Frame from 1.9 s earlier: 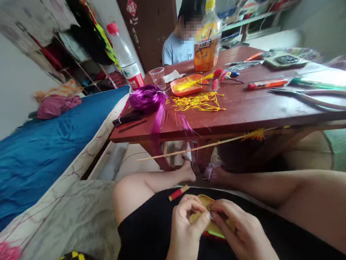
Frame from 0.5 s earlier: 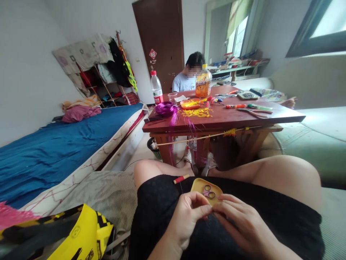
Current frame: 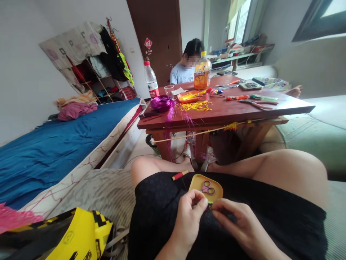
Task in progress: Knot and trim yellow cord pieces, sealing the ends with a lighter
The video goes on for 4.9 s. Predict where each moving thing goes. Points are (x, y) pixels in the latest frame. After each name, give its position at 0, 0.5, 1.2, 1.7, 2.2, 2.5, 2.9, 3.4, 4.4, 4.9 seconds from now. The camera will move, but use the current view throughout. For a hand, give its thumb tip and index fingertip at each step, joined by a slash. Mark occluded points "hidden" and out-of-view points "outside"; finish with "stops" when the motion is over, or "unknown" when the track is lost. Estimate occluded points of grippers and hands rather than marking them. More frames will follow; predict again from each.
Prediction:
short yellow cord piece: (209, 203) (210, 201) (211, 199) (210, 194) hidden hidden hidden (205, 196) (209, 202) (208, 198)
left hand: (208, 199)/(206, 203) (207, 205)/(213, 220) (215, 201)/(219, 203) (217, 206)/(214, 220) (212, 202)/(212, 204) (204, 189)/(205, 195) (205, 191)/(207, 196) (203, 191)/(207, 200) (206, 194)/(208, 209) (208, 196)/(207, 208)
right hand: (212, 210)/(214, 220) (210, 205)/(208, 211) (211, 192)/(210, 200) (210, 196)/(208, 202) (211, 192)/(210, 196) (208, 198)/(206, 206) (208, 199)/(204, 203) (207, 200)/(208, 211) (211, 204)/(214, 213) (211, 206)/(208, 210)

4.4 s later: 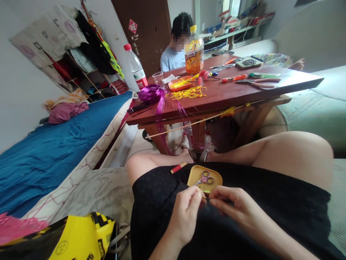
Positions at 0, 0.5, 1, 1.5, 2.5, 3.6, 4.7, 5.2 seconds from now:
short yellow cord piece: (205, 199) (204, 194) (202, 194) (204, 194) (202, 179) (203, 178) (194, 185) (195, 184)
green-handled crochet hook: (208, 194) hidden hidden hidden (213, 189) (218, 175) (207, 187) (207, 188)
left hand: (202, 190)/(205, 206) (205, 192)/(204, 205) (205, 193)/(202, 204) (203, 192)/(204, 205) (202, 176)/(197, 187) (201, 176)/(197, 188) (193, 184)/(194, 187) (194, 184)/(196, 188)
right hand: (208, 200)/(211, 209) (209, 202)/(205, 207) (206, 203)/(203, 206) (206, 201)/(205, 207) (200, 186)/(196, 180) (208, 176)/(207, 179) (215, 193)/(204, 189) (215, 194)/(204, 190)

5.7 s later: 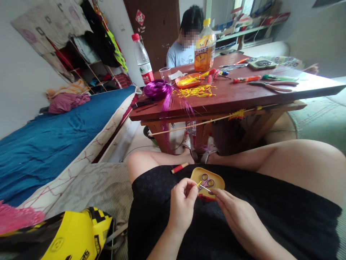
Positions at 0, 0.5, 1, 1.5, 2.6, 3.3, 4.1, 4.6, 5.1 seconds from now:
short yellow cord piece: (198, 186) (210, 187) hidden hidden (224, 186) (225, 210) (225, 236) (226, 238) (229, 217)
wooden spool of red thread: (180, 168) (180, 168) (180, 168) (189, 199) (228, 239) (213, 242) outside outside (225, 249)
green-handled crochet hook: (210, 191) (226, 184) (246, 176) (240, 175) hidden (226, 221) (213, 215) (213, 210) (225, 198)
left hand: (198, 186)/(198, 190) (207, 196)/(211, 202) (180, 167)/(178, 167) (182, 200)/(186, 200) (243, 259)/(232, 251) outside/(220, 259) outside outside outside/(224, 242)
right hand: (219, 197)/(207, 193) (211, 187)/(207, 191) (239, 165)/(236, 168) (235, 164)/(232, 169) (223, 191)/(233, 209) (210, 220)/(225, 234) (212, 217)/(228, 233) (211, 212)/(225, 229) (221, 200)/(227, 214)

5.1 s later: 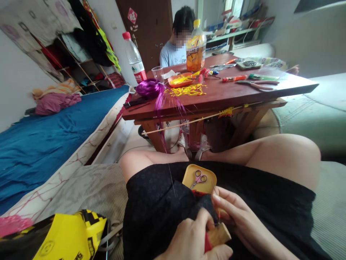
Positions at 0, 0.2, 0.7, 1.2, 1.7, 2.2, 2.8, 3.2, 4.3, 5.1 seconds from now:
short yellow cord piece: (217, 208) (217, 211) (215, 221) (214, 232) (215, 230) hidden hidden hidden hidden (187, 175)
wooden spool of red thread: (214, 238) (205, 220) (213, 236) (219, 249) (222, 251) (213, 230) (172, 174) (186, 171) (179, 175) (179, 175)
green-handled crochet hook: (214, 190) (218, 185) (218, 211) (202, 208) (202, 203) (228, 185) (266, 161) (257, 154) (232, 140) (209, 177)
left hand: (229, 247)/(214, 232) (218, 227)/(211, 228) (221, 242)/(227, 251) outside outside/(214, 252) (237, 252)/(221, 232) (173, 164)/(175, 166) (191, 173)/(189, 170) (173, 166)/(170, 164) (189, 167)/(190, 170)
right hand: (210, 193)/(216, 205) (217, 193)/(221, 206) (202, 217)/(218, 228) (199, 212)/(213, 226) (200, 207)/(212, 222) (212, 203)/(223, 218) (261, 150)/(266, 161) (249, 144)/(254, 150) (226, 143)/(231, 151) (216, 175)/(213, 179)

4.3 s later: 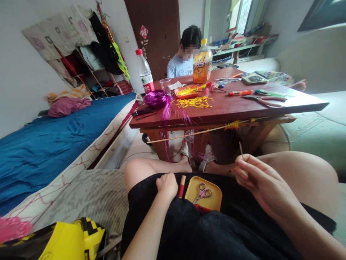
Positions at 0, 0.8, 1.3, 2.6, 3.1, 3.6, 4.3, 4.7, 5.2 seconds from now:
short yellow cord piece: hidden (193, 189) (188, 180) (185, 179) (191, 184) (182, 181) (192, 184) (196, 187) (195, 186)
green-handled crochet hook: (242, 155) (213, 189) (203, 201) stops
small pink scissors: (202, 194) (202, 194) (199, 197) (200, 170) (202, 166) (209, 174) (208, 167) (202, 165) (204, 166)
left hand: (177, 176)/(175, 174) (196, 180)/(197, 183) (183, 176)/(181, 178) (180, 170)/(178, 176) (189, 174)/(187, 181) (181, 171)/(179, 176) (190, 173)/(189, 181) (195, 175)/(195, 182) (194, 175)/(194, 182)
right hand: (237, 159)/(241, 168) (223, 190)/(220, 194) (199, 196)/(198, 192) (204, 172)/(202, 170) (200, 170)/(203, 173) (216, 179)/(214, 177) (202, 177)/(208, 183) (196, 173)/(200, 181) (198, 176)/(204, 183)

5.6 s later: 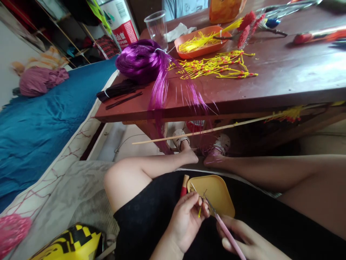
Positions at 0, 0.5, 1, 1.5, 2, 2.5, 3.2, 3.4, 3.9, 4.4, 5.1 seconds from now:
short yellow cord piece: (200, 210) (199, 211) (199, 210) (198, 210) (198, 208) (177, 201) (181, 196) (181, 196) (181, 199) (191, 202) (202, 199)
small pink scissors: (221, 205) (219, 219) (217, 217) (217, 217) (217, 219) (217, 200) (223, 202) (223, 202) (223, 202) (223, 202) hidden
red lighter: (217, 212) (217, 212) (217, 212) (217, 212) (217, 212) (217, 212) (216, 199) (216, 196) (216, 188) (219, 192) (215, 199)
left hand: (200, 193)/(200, 203) (204, 197)/(202, 201) (203, 195)/(202, 201) (203, 195)/(201, 201) (204, 194)/(202, 202) (178, 184)/(179, 198) (182, 183)/(182, 194) (183, 184)/(182, 195) (184, 185)/(183, 195) (194, 188)/(193, 199) (202, 192)/(200, 203)

